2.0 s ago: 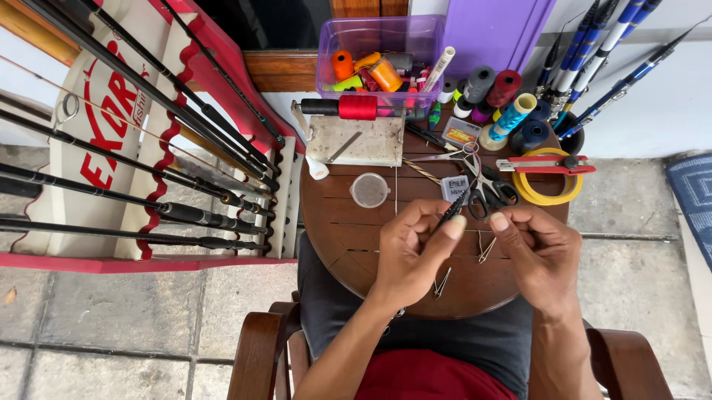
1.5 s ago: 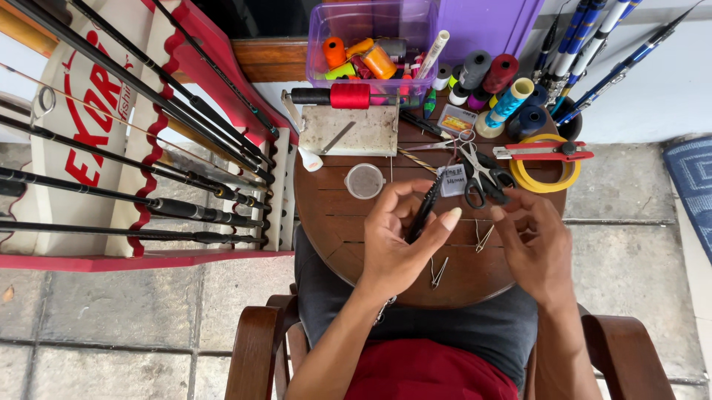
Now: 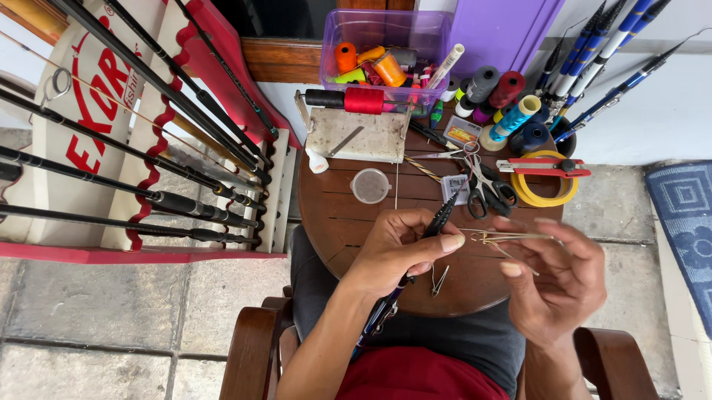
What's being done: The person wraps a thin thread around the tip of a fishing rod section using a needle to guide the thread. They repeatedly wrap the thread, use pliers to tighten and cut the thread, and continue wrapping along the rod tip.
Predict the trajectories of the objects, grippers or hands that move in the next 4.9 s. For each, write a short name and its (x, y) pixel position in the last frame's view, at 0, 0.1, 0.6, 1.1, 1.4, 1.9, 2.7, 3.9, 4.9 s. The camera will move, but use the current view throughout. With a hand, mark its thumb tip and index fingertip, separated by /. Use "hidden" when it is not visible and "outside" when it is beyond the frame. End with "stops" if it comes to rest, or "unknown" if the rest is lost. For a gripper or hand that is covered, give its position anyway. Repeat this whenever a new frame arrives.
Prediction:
blue and black telescopic fishing rod: (398, 284) (396, 285) (397, 289) (398, 290) (398, 290) (401, 288) (389, 270) (391, 263) (390, 285)
metal wire spring clip: (506, 243) (500, 244) (479, 255) (476, 257) (474, 254) (473, 251) (484, 244) hidden hidden
left hand: (458, 242)/(457, 241) (456, 243)/(456, 242) (454, 254)/(453, 248) (452, 257)/(454, 249) (453, 255)/(455, 247) (457, 253)/(452, 249) (443, 213)/(442, 207) (429, 201)/(428, 202) (422, 261)/(416, 242)
right hand: (507, 262)/(551, 228) (496, 264)/(537, 238) (470, 274)/(514, 263) (471, 279)/(513, 269) (470, 274)/(512, 266) (472, 272)/(510, 264) (480, 229)/(496, 206) (442, 215)/(449, 195) (426, 217)/(417, 223)

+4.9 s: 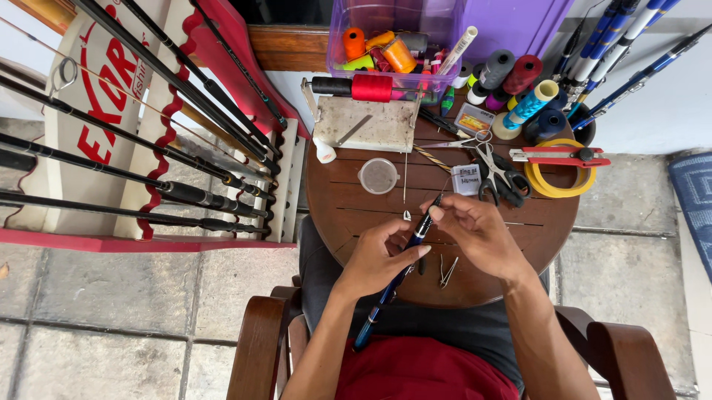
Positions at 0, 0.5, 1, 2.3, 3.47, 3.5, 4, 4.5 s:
blue and black telescopic fishing rod: (396, 278) (389, 278) (383, 276) (425, 266) (442, 267) (441, 268) (412, 278) (406, 272)
thin dark thread: hidden hidden hidden hidden hidden hidden (460, 234) (436, 169)
left hand: (429, 253)/(424, 234) (423, 248)/(418, 231) (421, 240)/(415, 225) (452, 215)/(446, 208) (461, 229)/(451, 224) (459, 229)/(450, 224) (427, 244)/(424, 246) (426, 247)/(418, 241)
right hand: (433, 208)/(424, 215) (423, 220)/(414, 208) (420, 221)/(415, 202) (455, 221)/(440, 214) (462, 241)/(444, 253) (461, 241)/(442, 251) (434, 260)/(420, 243) (448, 116)/(446, 113)

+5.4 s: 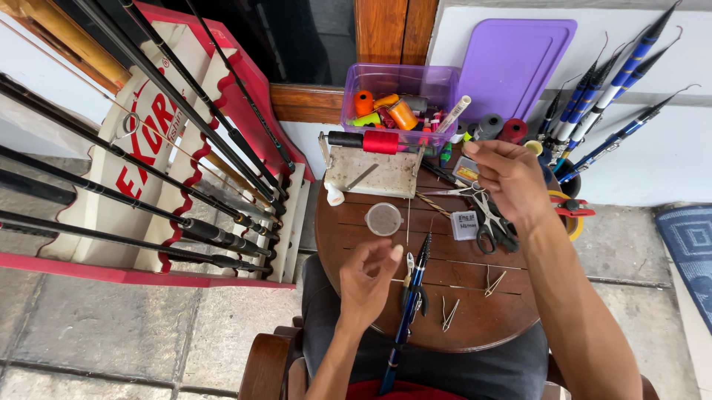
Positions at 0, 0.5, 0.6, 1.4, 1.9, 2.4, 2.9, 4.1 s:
thin dark thread: (445, 178) (471, 178) (473, 177) (455, 194) (441, 227) (439, 228) (439, 226) (461, 272)
left hand: (402, 256)/(393, 243) (454, 201)/(439, 163) (464, 198)/(446, 158) (446, 210)/(434, 172) (435, 239)/(427, 202) (430, 237)/(420, 202) (428, 238)/(425, 204) (438, 280)/(445, 278)
right hand: (467, 151)/(465, 150) (483, 165)/(476, 161) (482, 167)/(475, 163) (464, 184)/(460, 182) (478, 212)/(441, 188) (444, 229)/(441, 231) (442, 227)/(441, 230) (481, 271)/(473, 272)

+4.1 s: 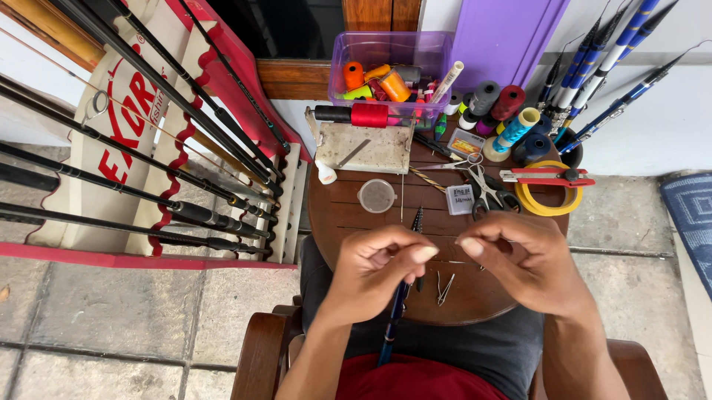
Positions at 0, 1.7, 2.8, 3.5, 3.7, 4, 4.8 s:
blue and black telescopic fishing rod: (400, 291) (400, 291) (400, 291) (405, 279) (405, 278) (412, 284) (419, 281)
right hand: (469, 244)/(461, 245) (601, 264)/(602, 284) (478, 280)/(473, 278) (479, 257)/(473, 258) (474, 251)/(468, 250) (459, 243)/(448, 235) (436, 249)/(428, 242)

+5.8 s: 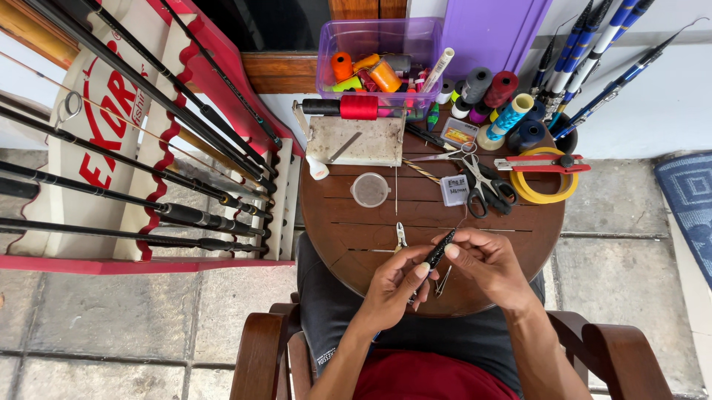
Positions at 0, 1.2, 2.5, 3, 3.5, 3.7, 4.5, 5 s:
blue and black telescopic fishing rod: (418, 278) (418, 279) (447, 243) (443, 248) (440, 253) stops
left hand: (424, 269)/(435, 250) (429, 274)/(437, 253) (475, 228)/(468, 213) (469, 230)/(448, 195) (464, 232)/(448, 201) (468, 229)/(447, 199) (470, 233)/(441, 198) (466, 231)/(439, 196)
right hand: (448, 250)/(439, 244) (444, 256)/(435, 244) (518, 235)/(522, 194) (501, 233)/(511, 215) (462, 221)/(489, 219) (493, 213)/(500, 229) (492, 231)/(516, 217) (492, 227)/(497, 225)

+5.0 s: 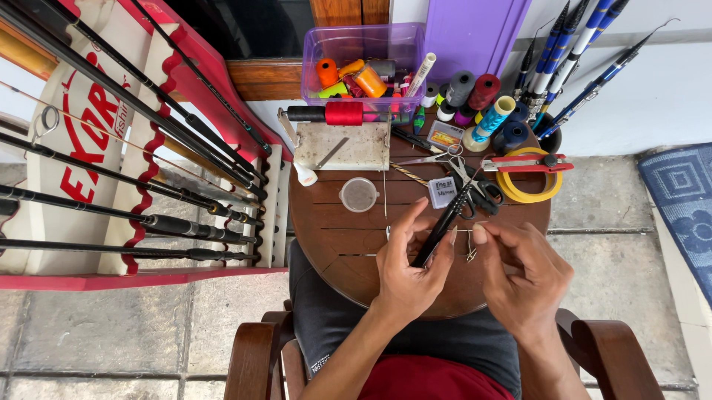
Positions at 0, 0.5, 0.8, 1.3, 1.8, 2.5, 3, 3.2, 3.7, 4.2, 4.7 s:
blue and black telescopic fishing rod: (423, 256) (426, 258) (429, 261) (411, 273) (402, 281) (416, 261) (428, 262) (431, 259) (438, 237) (442, 230) (437, 234)
thin dark thread: (466, 229) (460, 224) hidden hidden hidden hidden hidden hidden (465, 226) (464, 225) (452, 219)
left hand: (451, 236)/(424, 202) (452, 235)/(431, 207) (453, 236)/(447, 213) (434, 227)/(442, 211) (427, 218)/(439, 235) (438, 239)/(438, 215) (439, 232)/(441, 226) (435, 230)/(439, 229) (428, 219)/(433, 220) (434, 219)/(435, 220) (422, 214)/(428, 214)
right hand: (476, 232)/(482, 230) (463, 228)/(467, 225) (467, 223)/(474, 223) (466, 250)/(492, 193) (455, 240)/(445, 214) (452, 228)/(451, 224) (447, 232)/(445, 219) (450, 231)/(447, 218) (484, 235)/(484, 209) (477, 227)/(477, 215) (459, 218)/(459, 221)

